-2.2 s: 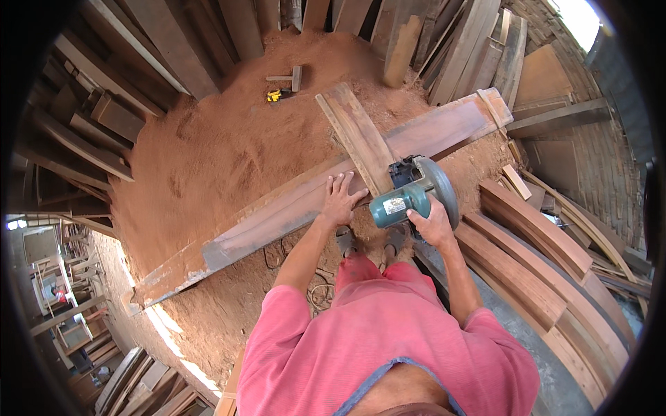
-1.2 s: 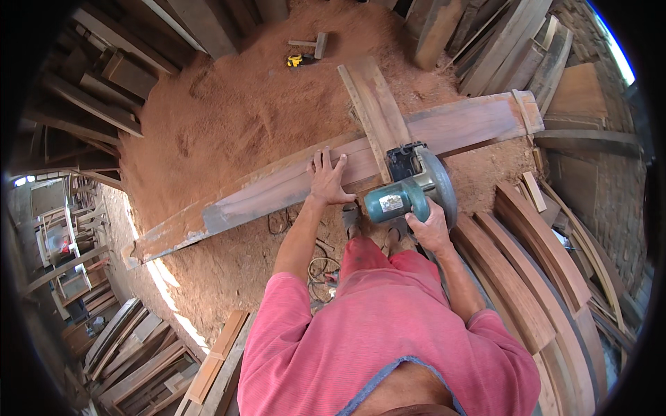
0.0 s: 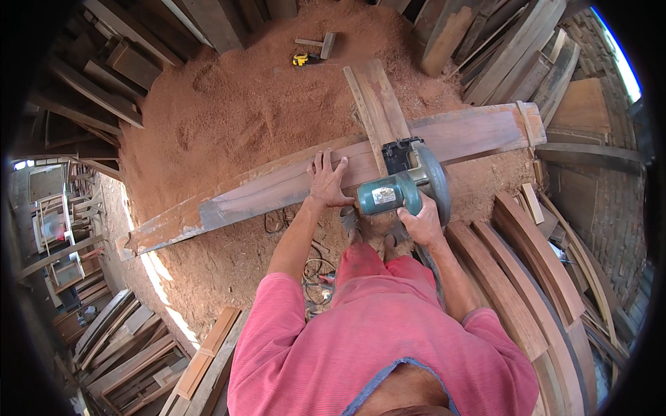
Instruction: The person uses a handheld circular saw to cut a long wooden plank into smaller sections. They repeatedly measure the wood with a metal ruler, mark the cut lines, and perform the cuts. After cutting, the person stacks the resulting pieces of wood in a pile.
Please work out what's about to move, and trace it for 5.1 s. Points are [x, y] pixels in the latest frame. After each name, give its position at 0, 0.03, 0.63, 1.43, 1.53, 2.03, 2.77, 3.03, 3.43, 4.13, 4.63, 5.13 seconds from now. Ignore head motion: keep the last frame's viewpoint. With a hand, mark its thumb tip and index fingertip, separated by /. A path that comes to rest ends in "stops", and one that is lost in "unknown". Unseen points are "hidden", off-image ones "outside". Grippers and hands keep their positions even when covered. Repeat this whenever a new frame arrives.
teal circular saw: [406, 183] [405, 183] [404, 175] [400, 165] [399, 164] [398, 157] [395, 149] [394, 145] [391, 135] [378, 101] [408, 89] [495, 221]
right hand: [402, 210]/[401, 197] [402, 210]/[401, 197] [401, 201]/[399, 189] [398, 189]/[398, 182] [397, 188]/[397, 181] [396, 181]/[395, 174] [393, 170]/[392, 163] [391, 165]/[389, 158] [388, 155]/[385, 146] [375, 110]/[374, 107] [410, 95]/[409, 92] [502, 221]/[503, 215]

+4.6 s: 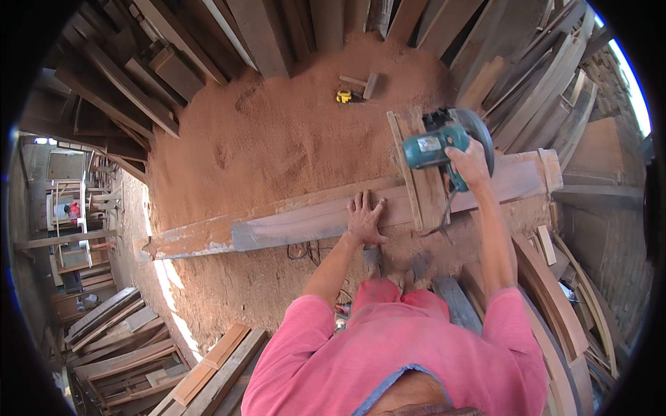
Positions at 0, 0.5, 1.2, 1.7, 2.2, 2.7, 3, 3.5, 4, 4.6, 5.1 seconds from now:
teal circular saw: [450, 144] [513, 267] [494, 261] [498, 248] [483, 244] [467, 239] stops
wooden T-shaped saw guide: [421, 177] [421, 177] [421, 177] [421, 177] [421, 177] [421, 177] [421, 177] [429, 181] [535, 277] [412, 260] [411, 250]
left hand: [382, 243]/[382, 201] [384, 238]/[383, 196] [357, 239]/[359, 197] [358, 252]/[369, 204] [368, 257]/[375, 210] [361, 247]/[364, 207] [384, 242]/[386, 198] [376, 227]/[381, 189] [371, 252]/[379, 239] [342, 257]/[353, 258] [228, 306]/[259, 304]
right hand: [450, 148]/[449, 145] [518, 267]/[519, 261] [482, 260]/[485, 257] [479, 246]/[481, 245] [463, 247]/[465, 245] [421, 285]/[422, 283] [415, 250]/[411, 252] [411, 207]/[408, 208] [506, 274]/[501, 277] [418, 279]/[425, 280] [419, 266]/[428, 267]

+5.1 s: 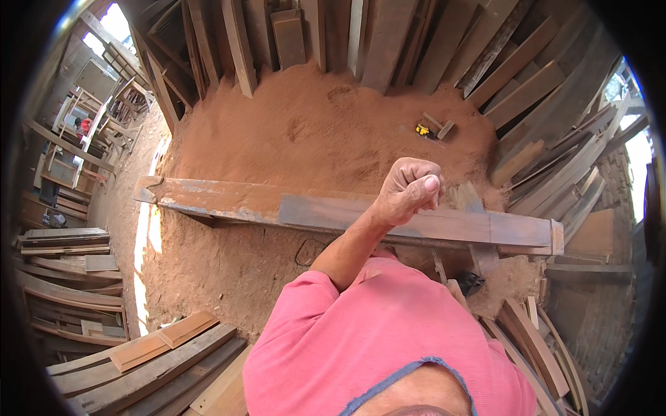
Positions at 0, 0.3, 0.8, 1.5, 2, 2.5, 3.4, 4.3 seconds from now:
wooden T-shaped saw guide: [440, 268] [438, 275] [447, 274] [459, 272] [455, 268] [451, 262] [444, 263] [443, 256]
long thick wooden beam: [421, 223] [421, 223] [421, 223] [421, 223] [421, 223] [447, 231] [428, 242] [433, 235]
left hand: [431, 180]/[428, 204] [423, 340]/[514, 287] outside [386, 237]/[393, 205] [402, 245]/[423, 213] [400, 243]/[422, 215] [384, 239]/[408, 218] [392, 226]/[400, 204]
right hand: [438, 289]/[443, 293] [437, 297]/[443, 301] [435, 301]/[441, 304] [448, 266]/[445, 271] [440, 259]/[435, 261] [442, 249]/[432, 255] [434, 250]/[421, 254] [430, 243]/[425, 240]

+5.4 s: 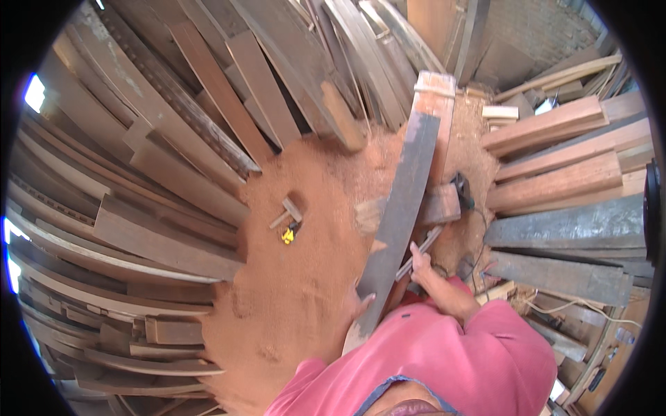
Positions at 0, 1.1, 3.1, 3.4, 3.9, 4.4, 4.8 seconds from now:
wooden T-shaped saw guide: [423, 248] [432, 237] [462, 215] [456, 225] [465, 229] [471, 148] [393, 210]
short wooden block: [427, 207] [427, 207] [421, 218] stops
left hand: [375, 297]/[355, 278] [374, 318]/[355, 306] [387, 331]/[357, 308] [389, 328]/[360, 306] [384, 318]/[361, 300] [386, 318]/[356, 300] [386, 327]/[356, 303]
right hand: [410, 243]/[407, 249] [425, 237]/[424, 241] [445, 230]/[447, 231] [443, 236]/[444, 239] [466, 233]/[465, 237] [475, 212]/[477, 202] [436, 241]/[429, 248]

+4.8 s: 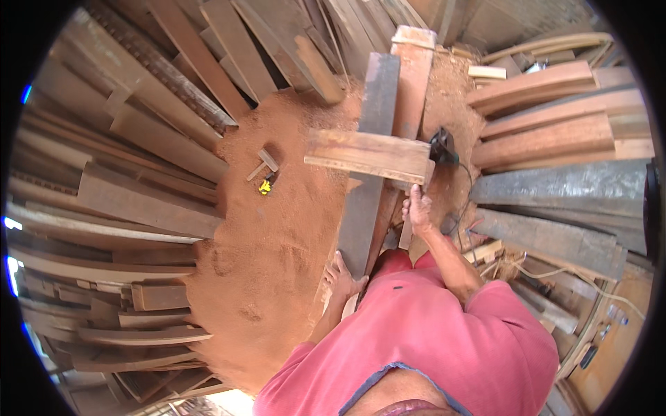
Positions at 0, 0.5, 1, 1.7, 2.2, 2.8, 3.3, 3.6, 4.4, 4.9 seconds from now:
wooden T-shaped saw guide: [369, 155] [335, 185] [333, 175] [333, 174] [342, 167] stops
long thick wooden beam: [363, 198] [363, 198] [363, 198] [363, 198] [363, 198] [363, 198] [368, 158] [368, 152] [382, 150] [382, 150]
left hand: [366, 279]/[335, 253] [384, 252]/[361, 221] [384, 229]/[373, 202] [384, 226]/[374, 204] [384, 227]/[371, 204] [386, 229]/[379, 204] [387, 233]/[380, 211] [386, 234]/[380, 210] [384, 225]/[377, 200] [376, 218]/[371, 191]
right hand: [415, 186]/[407, 194] [377, 222]/[383, 228] [378, 207]/[378, 207] [377, 205]/[378, 208] [425, 187]/[391, 185] [384, 126]/[376, 128] [377, 92]/[398, 97] [376, 94]/[394, 98] [456, 221]/[462, 226] [437, 285]/[435, 289]

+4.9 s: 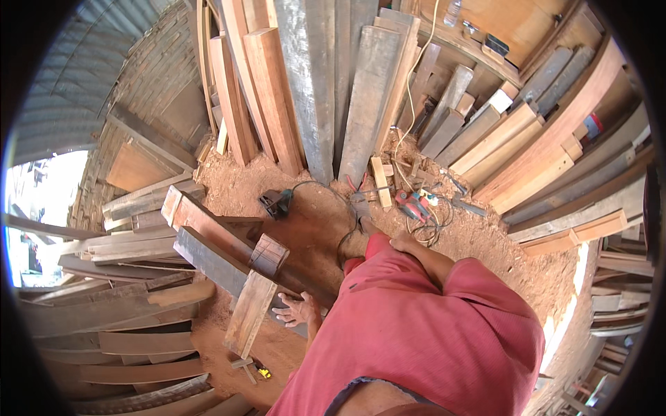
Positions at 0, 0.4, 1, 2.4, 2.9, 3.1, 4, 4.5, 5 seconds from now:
left hand: [304, 297]/[280, 296] [298, 300]/[273, 300] [306, 293]/[282, 294] [310, 289]/[285, 289] [308, 292]/[284, 292] [309, 286]/[284, 288] [310, 287]/[284, 288] [309, 288]/[285, 291] [319, 300]/[293, 302]
right hand: [391, 241]/[397, 242] [387, 242]/[395, 242] [383, 237]/[390, 234] [386, 227]/[393, 224] [329, 221]/[327, 231] [249, 231]/[233, 246] [290, 166]/[279, 182] [400, 193]/[402, 201] [321, 190]/[327, 194]

